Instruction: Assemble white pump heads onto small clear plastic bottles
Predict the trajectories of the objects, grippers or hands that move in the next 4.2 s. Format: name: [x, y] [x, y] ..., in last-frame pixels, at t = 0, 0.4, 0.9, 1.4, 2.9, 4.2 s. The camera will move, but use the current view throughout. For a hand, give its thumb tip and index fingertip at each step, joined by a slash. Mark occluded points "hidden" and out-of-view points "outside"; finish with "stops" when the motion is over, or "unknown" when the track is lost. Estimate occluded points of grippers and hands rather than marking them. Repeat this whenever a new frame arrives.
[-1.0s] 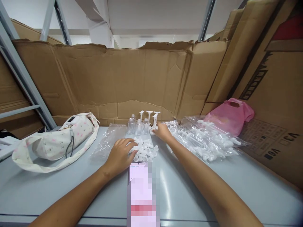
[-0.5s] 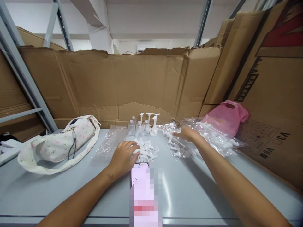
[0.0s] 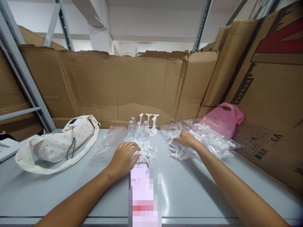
clear plastic bag: [178, 143] [171, 136] [147, 145] [140, 139] [148, 142] [150, 142]
ribbed clear bottle with white plunger: hidden [169, 132] [156, 147] [150, 141] [153, 144] [147, 141]
left hand: [138, 154]/[141, 152] [141, 152]/[141, 140] [133, 138]/[141, 135] [122, 134]/[135, 132] [131, 139]/[131, 140] [133, 144]/[133, 145]
right hand: [174, 140]/[179, 141] [174, 140]/[176, 131] [159, 154]/[157, 131] [161, 139]/[156, 141] [169, 137]/[165, 134] [170, 136]/[166, 133]

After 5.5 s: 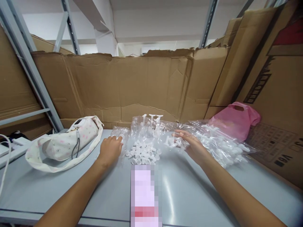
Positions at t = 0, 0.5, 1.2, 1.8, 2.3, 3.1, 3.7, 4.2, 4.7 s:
clear plastic bag: [159, 135] [159, 141] [158, 130] [163, 128] [169, 122] [174, 118] [178, 115] [178, 116] [171, 119]
left hand: [122, 143]/[122, 142] [138, 141]/[134, 143] [138, 139]/[133, 142] [140, 148]/[137, 146] [140, 152]/[141, 146] [141, 153]/[144, 150] [140, 151]/[144, 148] [166, 183]/[173, 176] [173, 175]/[167, 170]
right hand: [180, 133]/[176, 132] [181, 134]/[172, 131] [182, 132]/[179, 127] [185, 129]/[182, 123] [188, 129]/[187, 127] [195, 127]/[193, 126] [206, 124]/[206, 122] [203, 124]/[204, 125] [197, 126]/[197, 126]

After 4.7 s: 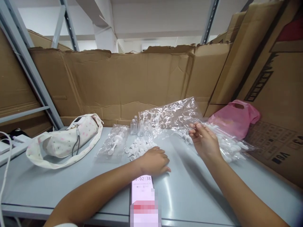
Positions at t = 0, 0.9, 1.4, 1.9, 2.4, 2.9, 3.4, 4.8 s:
clear plastic bag: [170, 117] [159, 146] [159, 173] [161, 176] [163, 177] [163, 170] [156, 155] [155, 129]
left hand: [172, 172]/[166, 167] [135, 135]/[140, 137] [146, 142]/[146, 146] [143, 141]/[148, 145] [142, 140]/[147, 144] [144, 144]/[143, 150] [142, 143]/[143, 144] [142, 146]/[141, 146]
right hand: [196, 124]/[197, 124] [174, 136]/[172, 136] [162, 147]/[159, 148] [163, 142]/[163, 150] [166, 139]/[164, 148] [166, 141]/[161, 142] [164, 142]/[165, 149] [164, 144]/[160, 142]

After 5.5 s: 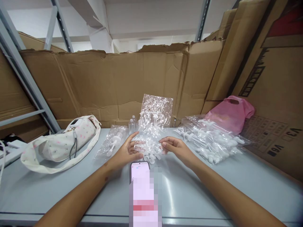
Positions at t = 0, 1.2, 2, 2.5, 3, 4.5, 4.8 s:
clear plastic bag: [154, 125] [153, 122] [145, 124] [107, 119] [95, 136] [110, 140] [110, 140]
ribbed clear bottle with white plunger: [115, 140] [115, 140] [115, 140] [115, 140] [110, 138] [154, 132] [157, 131]
left hand: [142, 153]/[139, 133] [142, 145]/[142, 143] [134, 136]/[130, 137] [100, 130]/[96, 127] [85, 149]/[82, 145] [150, 143]/[143, 131] [149, 140]/[144, 126]
right hand: [162, 142]/[160, 143] [157, 149]/[155, 148] [151, 150]/[150, 150] [127, 143]/[123, 142] [115, 145]/[112, 147] [171, 119]/[168, 120] [169, 125]/[166, 127]

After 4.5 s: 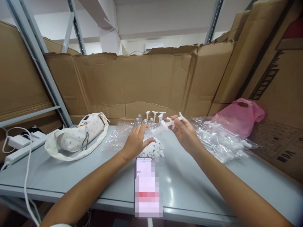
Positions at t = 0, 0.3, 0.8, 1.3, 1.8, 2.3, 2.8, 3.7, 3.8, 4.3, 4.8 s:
ribbed clear bottle with white plunger: [160, 127] [162, 127] [164, 131] [165, 131] [165, 129] [164, 133] [165, 130] [160, 135] [161, 134] [165, 130] [160, 135]
left hand: [155, 140]/[149, 128] [155, 137]/[151, 124] [147, 137]/[146, 133] [147, 132]/[143, 143] [150, 136]/[147, 136] [144, 130]/[134, 141] [147, 139]/[146, 134] [141, 128]/[133, 142] [141, 128]/[137, 141] [144, 145]/[146, 140] [152, 147]/[150, 130]
right hand: [176, 118]/[173, 119] [174, 124]/[171, 126] [174, 129]/[170, 130] [176, 132]/[173, 130] [177, 130]/[173, 129] [176, 136]/[172, 132] [177, 130]/[173, 129] [172, 143]/[172, 146] [174, 140]/[173, 142] [174, 135]/[176, 135] [171, 136]/[169, 136]

